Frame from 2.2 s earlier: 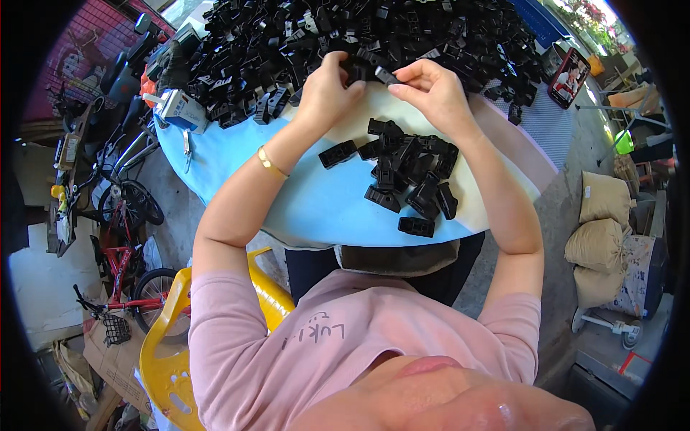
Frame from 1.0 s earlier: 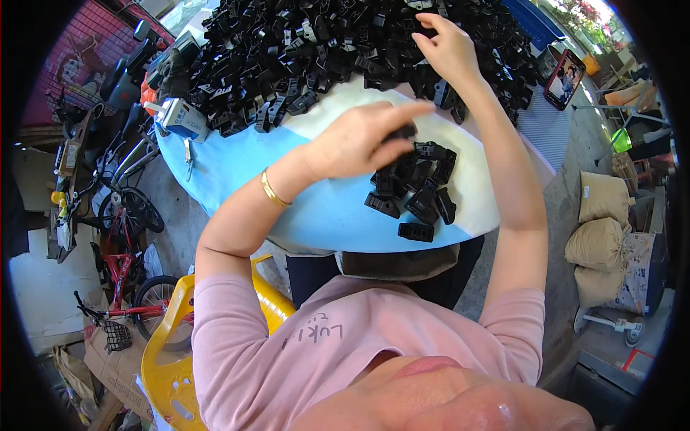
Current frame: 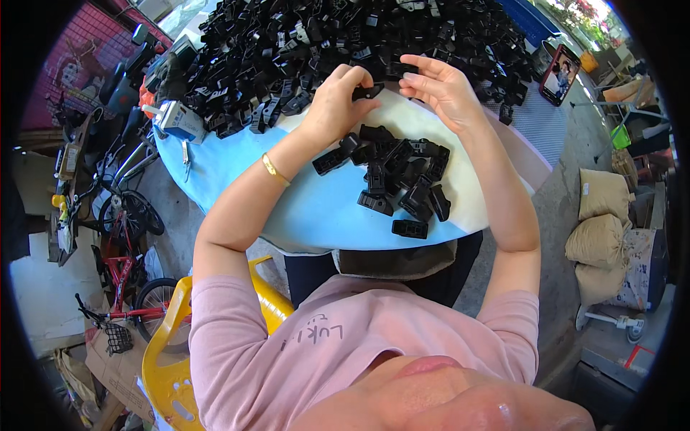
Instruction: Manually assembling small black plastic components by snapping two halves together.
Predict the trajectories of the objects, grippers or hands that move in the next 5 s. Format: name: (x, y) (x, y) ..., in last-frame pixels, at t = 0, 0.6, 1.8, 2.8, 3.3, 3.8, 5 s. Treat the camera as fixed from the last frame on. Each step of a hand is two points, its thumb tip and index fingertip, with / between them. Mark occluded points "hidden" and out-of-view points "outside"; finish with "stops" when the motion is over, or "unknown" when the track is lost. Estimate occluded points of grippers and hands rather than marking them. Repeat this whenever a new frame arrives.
black plastic clip half: (403, 70) (379, 88) hidden hidden hidden hidden hidden
black plastic clip half: hidden hidden hidden (368, 72) (369, 84) (405, 170) (362, 190)
black plastic clip half: hidden hidden hidden (390, 108) (376, 100) (364, 93) (381, 75)
left hand: (374, 106)/(366, 86) (369, 93)/(363, 67) (403, 164)/(419, 128) (350, 83)/(360, 75) (365, 80)/(362, 69) (403, 175)/(424, 152) (371, 95)/(370, 73)
right hand: (406, 74)/(398, 61) (381, 93)/(381, 81) (438, 28)/(455, 20) (378, 80)/(376, 61) (368, 92)/(377, 75) (365, 100)/(357, 80) (387, 88)/(381, 65)

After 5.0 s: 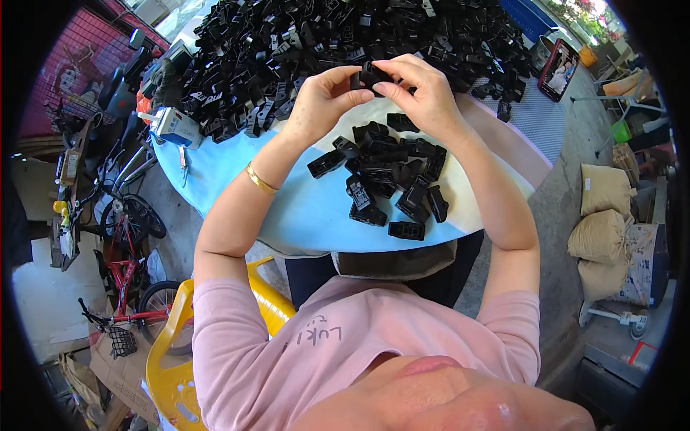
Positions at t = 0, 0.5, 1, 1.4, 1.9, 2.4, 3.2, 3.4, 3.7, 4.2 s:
black plastic clip half: (376, 75) (377, 80) (368, 90) hidden hidden hidden hidden hidden hidden hidden
black plastic clip half: (360, 82) (359, 83) (350, 85) (388, 164) (394, 204) (394, 204) (394, 204) (394, 204) hidden hidden
black plastic clip half: hidden hidden hidden hidden (385, 57) (373, 74) (375, 76) (366, 85) (367, 92) hidden
left hand: (367, 95)/(365, 74) (365, 94)/(370, 72) (364, 84)/(369, 76) (404, 176)/(422, 145) (336, 89)/(329, 79) (361, 84)/(357, 63) (358, 79)/(361, 58) (362, 80)/(364, 68) (381, 103)/(382, 78) (408, 190)/(413, 159)
right hand: (382, 88)/(376, 64) (382, 90)/(377, 68) (372, 94)/(374, 72) (411, 21)/(418, 10) (381, 62)/(379, 43) (377, 79)/(375, 58) (378, 84)/(377, 63) (367, 97)/(367, 66) (397, 58)/(402, 39) (346, 74)/(344, 63)

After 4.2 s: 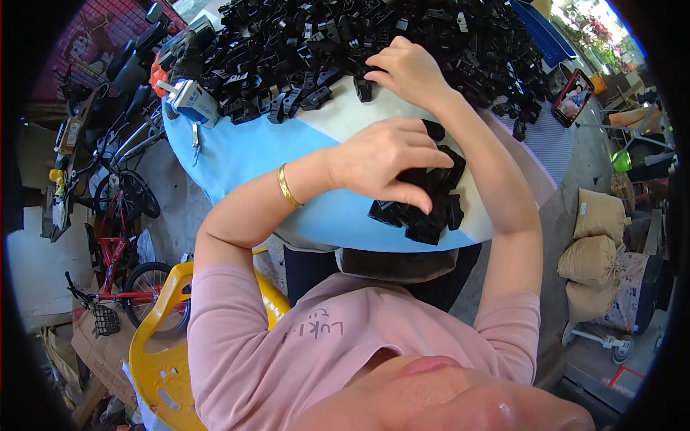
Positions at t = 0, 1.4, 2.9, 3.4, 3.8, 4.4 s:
black plastic clip half: hidden hidden hidden (394, 87) (401, 71) (391, 108)
black plastic clip half: hidden hidden hidden (471, 59) (435, 71) (404, 106)
left hand: (431, 195)/(438, 165) (396, 87)/(400, 72) (421, 94)/(404, 88) (393, 97)/(390, 76) (405, 82)/(413, 68) (396, 74)/(409, 99)
right hand: (375, 73)/(374, 62) (409, 100)/(413, 78) (469, 68)/(474, 58) (469, 63)/(478, 52) (439, 82)/(437, 57) (416, 112)/(414, 93)

